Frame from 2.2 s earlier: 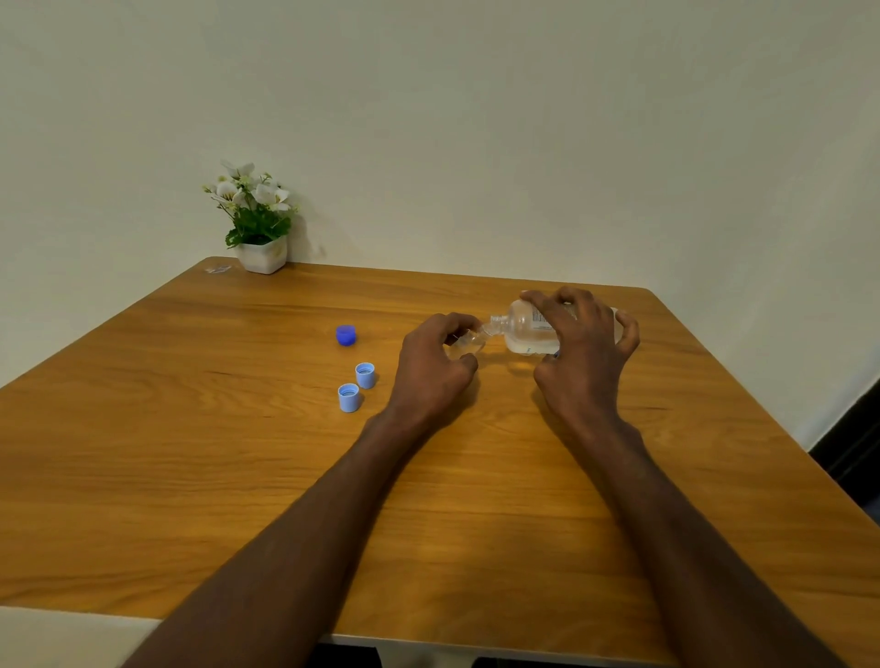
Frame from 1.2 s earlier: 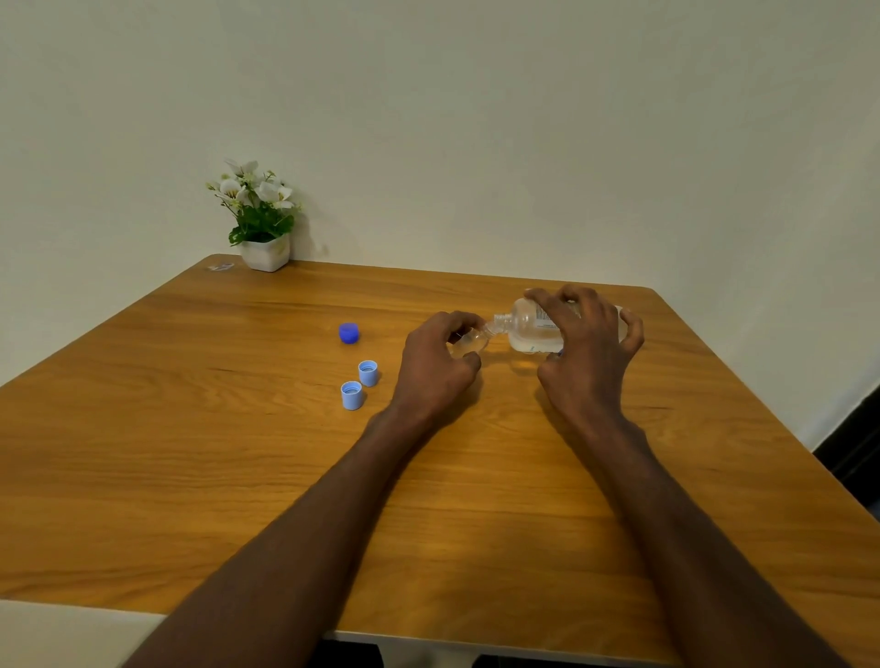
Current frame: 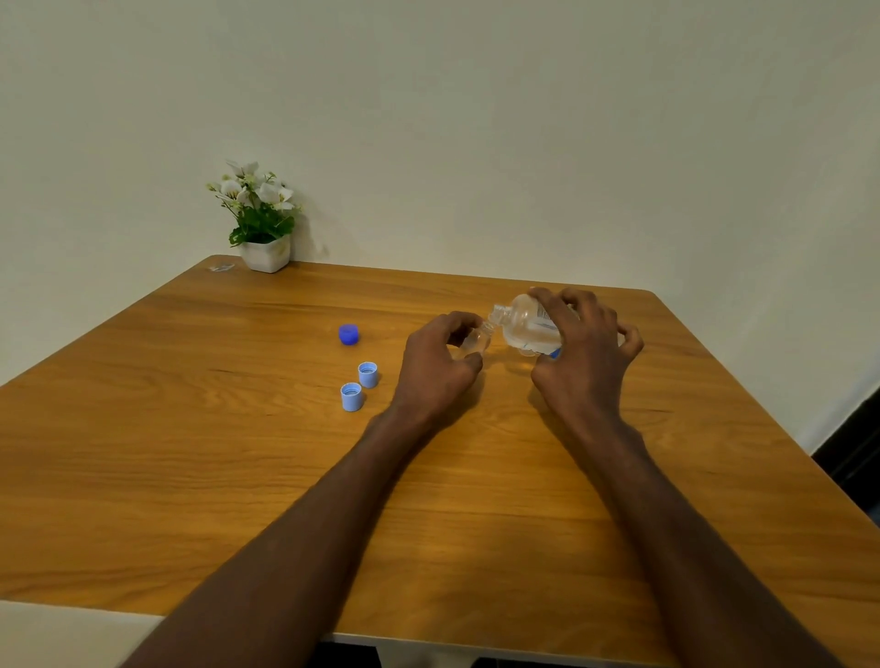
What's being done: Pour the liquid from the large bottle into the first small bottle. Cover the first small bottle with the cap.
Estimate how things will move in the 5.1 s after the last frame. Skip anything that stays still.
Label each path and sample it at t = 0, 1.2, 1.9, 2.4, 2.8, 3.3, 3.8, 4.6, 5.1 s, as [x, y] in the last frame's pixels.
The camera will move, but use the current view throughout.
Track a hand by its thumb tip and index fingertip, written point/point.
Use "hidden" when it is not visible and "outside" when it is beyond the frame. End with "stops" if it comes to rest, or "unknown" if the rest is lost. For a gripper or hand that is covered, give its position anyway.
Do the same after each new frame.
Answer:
large clear renu bottle: [555, 331] [476, 331] [454, 316] stops
small clear bottle: [470, 347] [428, 324] [390, 306] [311, 342] [323, 347] [351, 350] [364, 357] [369, 364] [368, 363]
light blue cap: [352, 397] [352, 397] [351, 395] [350, 394] [375, 355] [405, 317] [392, 323] [391, 332] [390, 332]
left hand: [480, 354]/[482, 319] [436, 329]/[433, 299] [399, 307]/[390, 281] [323, 340]/[314, 312] [335, 349]/[330, 320] [361, 355]/[355, 319] [373, 358]/[368, 322] [379, 365]/[380, 330] [377, 366]/[380, 332]
right hand: [541, 364]/[540, 289] [456, 341]/[497, 286] [445, 349]/[452, 325] [330, 407]/[342, 370] [363, 369]/[360, 341] [401, 329]/[395, 294] [397, 333]/[386, 297] [393, 332]/[391, 311] [386, 336]/[388, 305]

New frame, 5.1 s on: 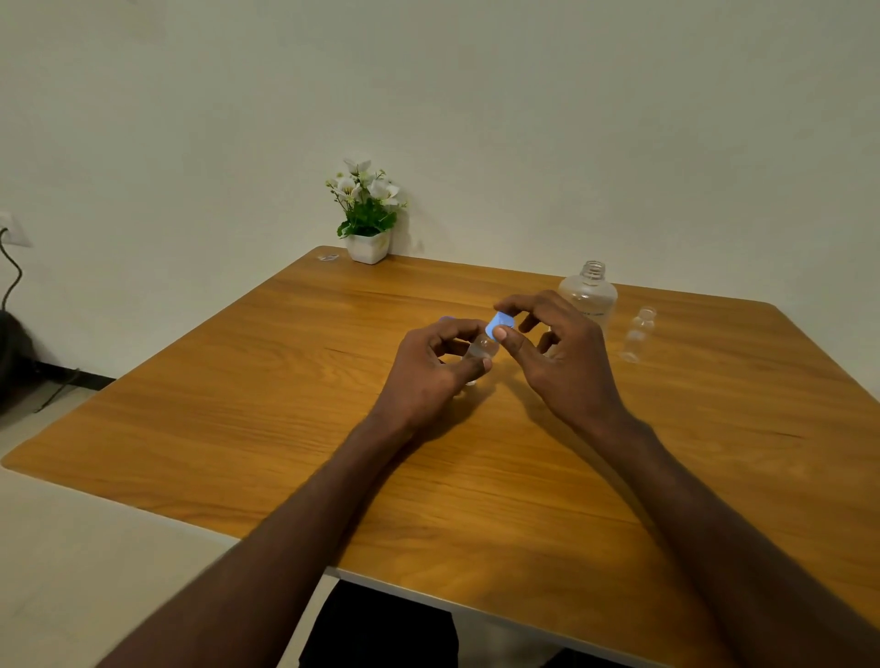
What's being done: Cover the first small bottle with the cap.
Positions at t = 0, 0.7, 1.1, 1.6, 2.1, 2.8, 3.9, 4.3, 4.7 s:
left hand: [488, 357]/[491, 324] [489, 359]/[492, 328] [489, 358]/[492, 326] [488, 358]/[492, 328] [487, 358]/[490, 328] [488, 360]/[491, 330] [489, 356]/[492, 329] [484, 363]/[491, 327] [477, 374]/[481, 339]
right hand: [499, 328]/[503, 298] [496, 332]/[498, 302] [496, 332]/[506, 286] [494, 333]/[509, 281] [492, 335]/[509, 281] [494, 335]/[506, 284] [492, 338]/[489, 297] [501, 333]/[499, 319] [495, 339]/[499, 322]

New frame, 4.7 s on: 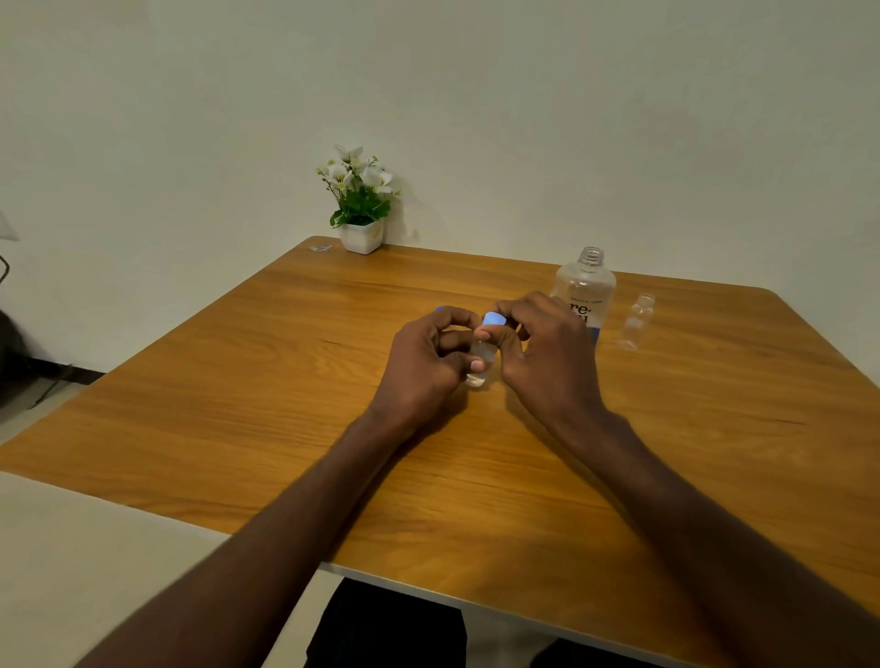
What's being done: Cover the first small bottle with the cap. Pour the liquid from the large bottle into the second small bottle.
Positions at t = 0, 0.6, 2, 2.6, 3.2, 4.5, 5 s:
large clear renu bottle: [580, 302] [580, 302] [604, 304] [745, 282] [699, 299] [694, 308] [692, 306]
small clear bottle: [483, 355] [421, 331] stops
light blue cap: [492, 322] [420, 302] stops
small clear bottle: [635, 322] [635, 322] [635, 322] [635, 322] [622, 310] [603, 314] [606, 315]
left hand: [474, 364]/[478, 328] [432, 330]/[406, 296] [545, 226]/[559, 231] [667, 329]/[624, 285] [626, 306]/[625, 287] [618, 321]/[620, 284] [618, 324]/[621, 287]
right hand: [492, 328]/[496, 311] [511, 309]/[511, 292] [570, 282]/[625, 252] [717, 251]/[787, 231] [659, 294]/[719, 252] [657, 333]/[678, 268] [661, 334]/[673, 268]

